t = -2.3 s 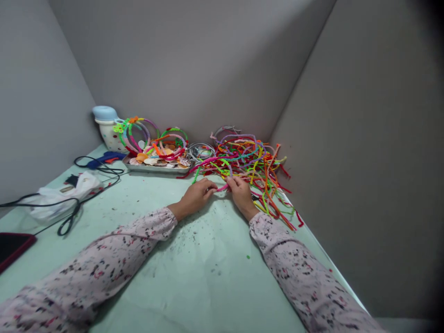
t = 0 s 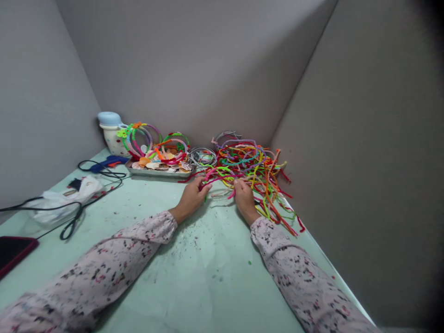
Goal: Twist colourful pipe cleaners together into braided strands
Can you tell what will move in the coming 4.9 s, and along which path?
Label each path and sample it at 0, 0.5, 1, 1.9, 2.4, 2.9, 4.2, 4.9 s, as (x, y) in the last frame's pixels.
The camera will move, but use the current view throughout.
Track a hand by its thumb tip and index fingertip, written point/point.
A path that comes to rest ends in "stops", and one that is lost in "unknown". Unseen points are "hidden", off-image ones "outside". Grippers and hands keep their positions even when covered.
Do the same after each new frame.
pink and green pipe cleaner arch: (222, 171) (223, 167) (218, 176) (214, 177) (215, 181) (215, 180) (211, 176) (218, 167)
magenta pipe cleaner: (210, 181) (194, 169) (205, 178) stops
left hand: (211, 185)/(210, 182) (197, 174)/(194, 171) (206, 178)/(208, 187) (205, 179)/(205, 187) (207, 182)/(207, 188) (206, 181)/(205, 189) (200, 177)/(199, 187) (207, 180)/(210, 186)
right hand: (236, 181)/(232, 188) (241, 180)/(234, 183) (233, 181)/(227, 185) (228, 185)/(224, 190) (225, 188)/(226, 195) (225, 188)/(225, 196) (227, 184)/(228, 197) (234, 179)/(231, 188)

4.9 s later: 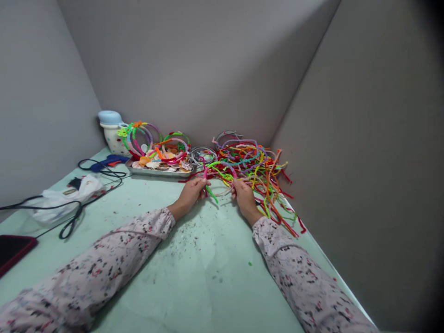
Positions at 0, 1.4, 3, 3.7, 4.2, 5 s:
pink and green pipe cleaner arch: (219, 166) (218, 167) (217, 175) stops
orange pipe cleaner: (283, 220) (283, 220) (283, 220) (283, 220) (281, 220) (277, 212)
right hand: (234, 179)/(231, 187) (232, 180)/(231, 190) (268, 184)/(267, 187) (265, 193)/(271, 195) (262, 192)/(265, 193) (267, 179)/(264, 181)

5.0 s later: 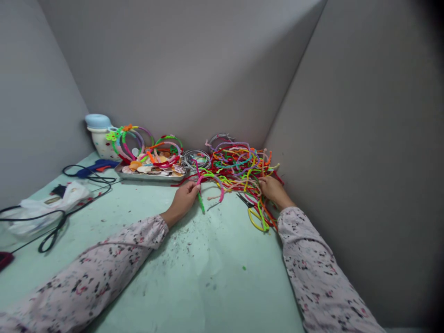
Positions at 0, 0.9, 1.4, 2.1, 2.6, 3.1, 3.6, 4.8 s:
orange pipe cleaner: (269, 214) (279, 216) (263, 215) (271, 203) (240, 192) stops
right hand: (260, 181)/(256, 183) (272, 169)/(269, 166) (266, 180)/(262, 177) (265, 177)/(263, 179) (269, 196)/(271, 198) (264, 196)/(267, 198) (270, 201)/(271, 201) (261, 186)/(261, 190)

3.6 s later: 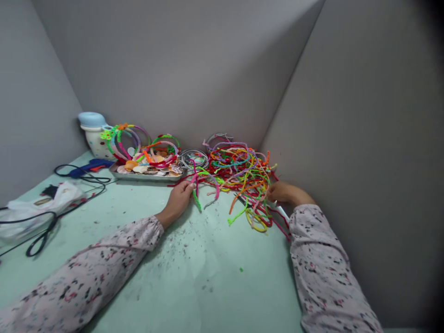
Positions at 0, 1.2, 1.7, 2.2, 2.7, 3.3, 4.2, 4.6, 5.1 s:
lime green pipe cleaner: hidden (261, 188) (268, 170) (279, 172) (295, 174) (244, 198) (241, 209) stops
left hand: (195, 185)/(195, 191) (196, 185)/(195, 193) (197, 187)/(197, 194) (196, 188)/(197, 189) (196, 185)/(194, 184) (202, 190)/(202, 185) (207, 191)/(205, 202) (210, 195)/(206, 201) (210, 197)/(206, 200)
right hand: (267, 201)/(269, 201) (259, 186)/(259, 190) (269, 170)/(267, 171) unknown

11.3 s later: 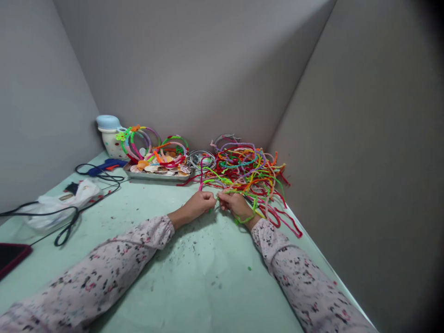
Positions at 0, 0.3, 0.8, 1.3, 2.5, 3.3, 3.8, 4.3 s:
lime green pipe cleaner: (253, 213) (251, 211) (252, 210) (251, 210) (228, 186) (222, 191) stops
left hand: (214, 203)/(210, 207) (214, 203)/(211, 207) (211, 198)/(208, 203) (216, 198)/(212, 204) (208, 188)/(207, 190) (218, 200)/(215, 203) stops
right hand: (218, 193)/(220, 201) (218, 191)/(221, 200) (222, 189)/(219, 193) (220, 191)/(221, 197) (235, 180)/(223, 187) (218, 195)/(215, 194) (218, 194)/(220, 200) (218, 197)/(217, 199)

